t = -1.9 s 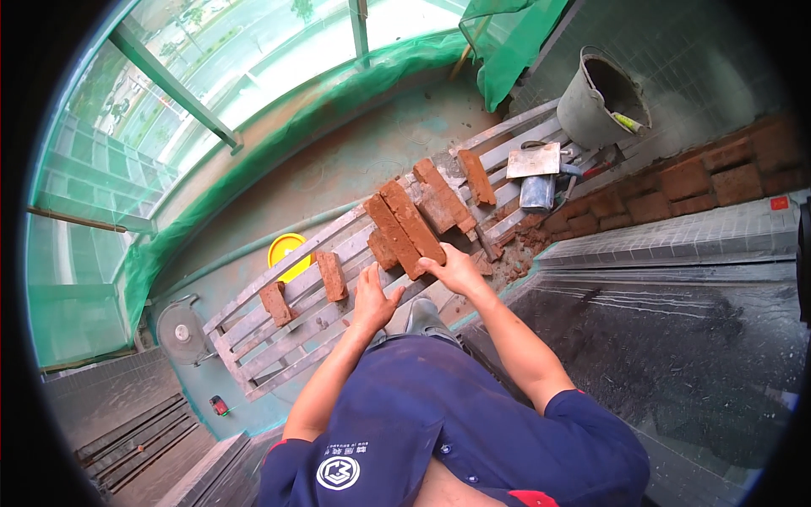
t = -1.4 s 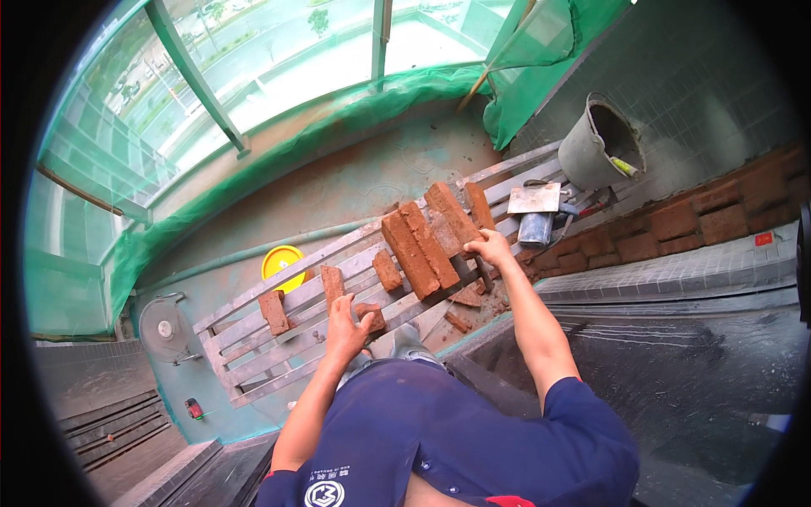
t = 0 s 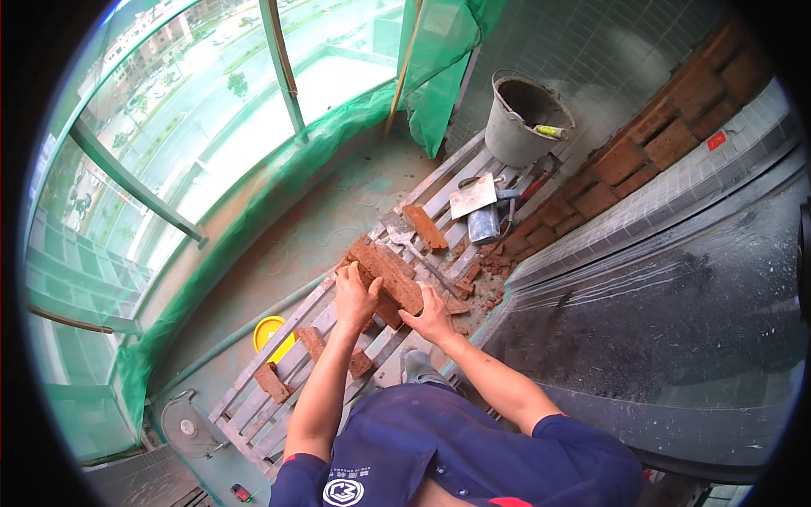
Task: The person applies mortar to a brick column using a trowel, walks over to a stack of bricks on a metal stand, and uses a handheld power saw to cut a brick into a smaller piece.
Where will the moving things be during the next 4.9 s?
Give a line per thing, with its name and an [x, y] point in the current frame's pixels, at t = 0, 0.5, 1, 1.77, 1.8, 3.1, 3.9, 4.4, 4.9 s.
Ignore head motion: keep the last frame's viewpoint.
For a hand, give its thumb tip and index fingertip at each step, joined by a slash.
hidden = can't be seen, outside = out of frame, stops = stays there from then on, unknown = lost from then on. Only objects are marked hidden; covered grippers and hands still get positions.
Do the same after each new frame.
handheld power saw: [479, 210] [479, 210] [479, 210] [484, 210] [483, 208] [414, 197] [332, 253] [318, 265] [309, 272]
left hand: [380, 280]/[356, 263] [392, 287]/[363, 261] [395, 291]/[363, 266] [397, 294]/[364, 271] [397, 293]/[364, 270] [409, 294]/[371, 266] [426, 311]/[399, 278] stops
right hand: [401, 310]/[420, 279] [531, 223]/[534, 227] [513, 199]/[496, 208] [511, 200]/[508, 203] [511, 200]/[508, 203] [500, 186]/[494, 182] [414, 220]/[413, 218] [393, 221]/[391, 218] [385, 222]/[382, 219]

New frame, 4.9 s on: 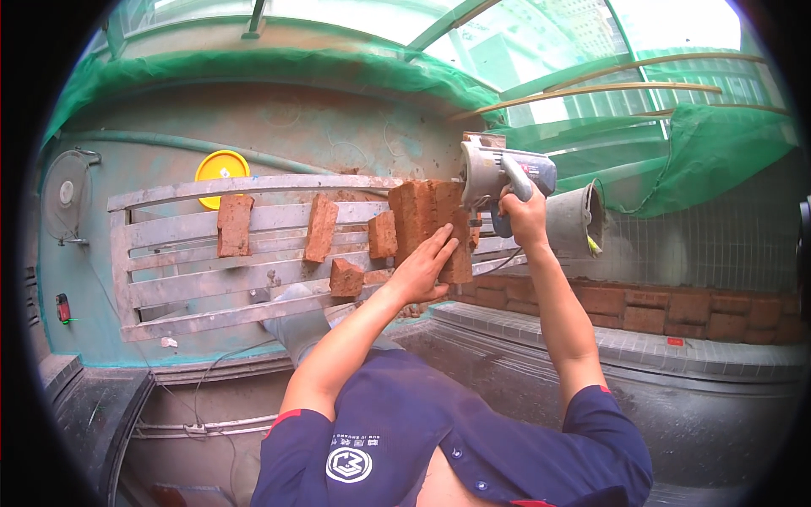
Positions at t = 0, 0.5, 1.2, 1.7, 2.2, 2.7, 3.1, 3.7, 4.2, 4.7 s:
handheld power saw: [504, 179] [501, 180] [499, 196] [499, 200] [499, 216] [500, 239] [502, 251] [505, 273] [505, 262] [504, 242]
right hand: [505, 196]/[505, 192] [502, 196]/[502, 194] [502, 209]/[498, 197] [505, 213]/[499, 200] [507, 232]/[504, 226] [509, 259]/[503, 245] [508, 277]/[503, 258] [508, 303]/[508, 292] [508, 294]/[508, 288] [510, 271]/[510, 265]

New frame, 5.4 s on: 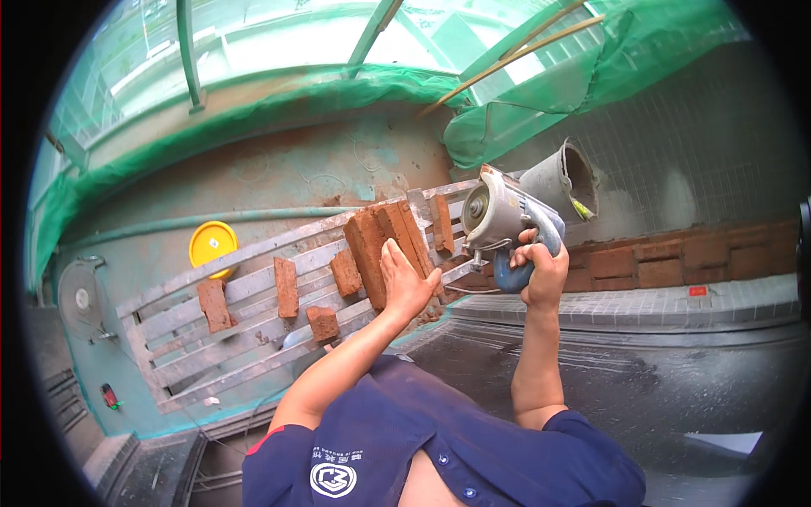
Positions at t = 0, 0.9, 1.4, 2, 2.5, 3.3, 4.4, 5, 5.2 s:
handheld power saw: [507, 221] [506, 290] [464, 239] [429, 203] [422, 206] [424, 228] [428, 270] [433, 287] [435, 290]
long red brick: [411, 246] [377, 252] stops
left hand: [435, 273]/[389, 240] [367, 269]/[362, 254] [362, 292]/[346, 257] [360, 269]/[349, 238] [361, 269]/[351, 238] [365, 269]/[354, 236] [372, 262]/[361, 230] [377, 262]/[368, 230] [376, 262]/[369, 232]
right hand: [529, 246]/[526, 237] [517, 305]/[517, 300] [482, 264]/[483, 256] [446, 214]/[445, 213] [440, 210]/[440, 212] [442, 226]/[444, 236] [450, 276]/[449, 278] [453, 302]/[451, 300] [454, 309]/[453, 304]

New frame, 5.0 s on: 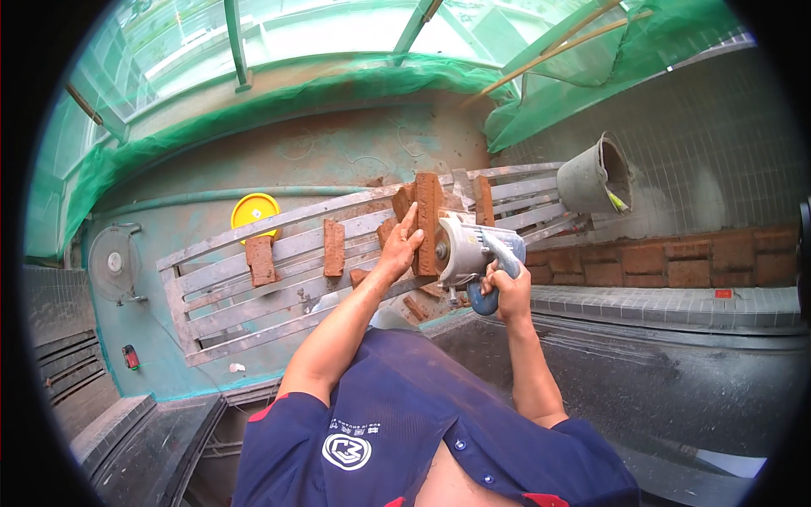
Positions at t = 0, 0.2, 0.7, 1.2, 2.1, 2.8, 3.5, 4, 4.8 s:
handheld power saw: [476, 255] [478, 258] [476, 285] [529, 273] [528, 232] [553, 295] [539, 288] [525, 280] [524, 266]
long red brick: [428, 224] [429, 224] [428, 224] [413, 219] [429, 200] [494, 197] [521, 201] stops
short red brick piece: [333, 247] [333, 247] [333, 247] [333, 247] [333, 247] [333, 247] [333, 247] [333, 247] [431, 216]
left hand: [424, 232]/[417, 202] [423, 232]/[418, 204] [423, 233]/[418, 207] [419, 235]/[399, 229] [424, 219]/[402, 201] [500, 207]/[476, 184] [287, 211]/[275, 217] [342, 242]/[334, 233] [426, 209]/[420, 208]
right hand: [494, 270]/[492, 268] [494, 277]/[493, 272] [498, 303]/[497, 299] [545, 281]/[546, 280] [546, 235]/[543, 237] [566, 305]/[565, 307] [562, 304]/[563, 301] [556, 297]/[555, 290] [543, 282]/[544, 274]

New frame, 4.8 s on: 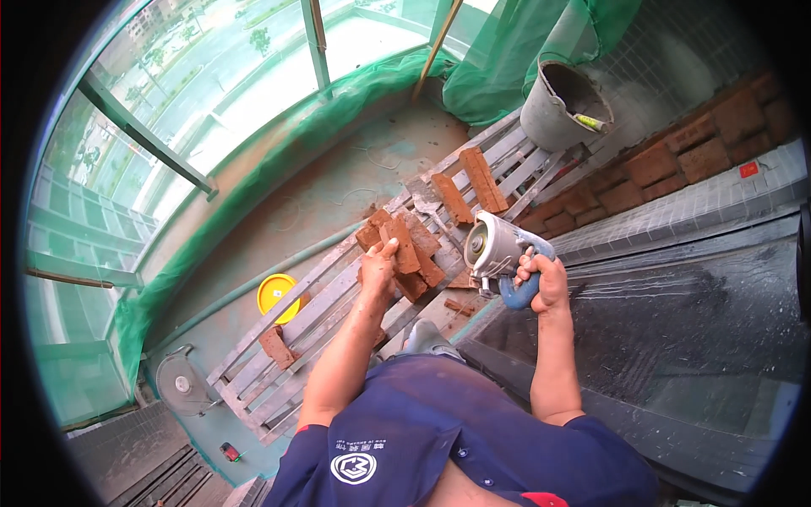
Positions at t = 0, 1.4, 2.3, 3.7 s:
handheld power saw: [503, 256] [432, 198] [423, 198] [448, 240]
left hand: [393, 238]/[392, 237] [430, 267]/[402, 217] stops
right hand: [530, 263]/[529, 254] [443, 214]/[444, 211] [433, 211]/[434, 208] [456, 252]/[455, 244]

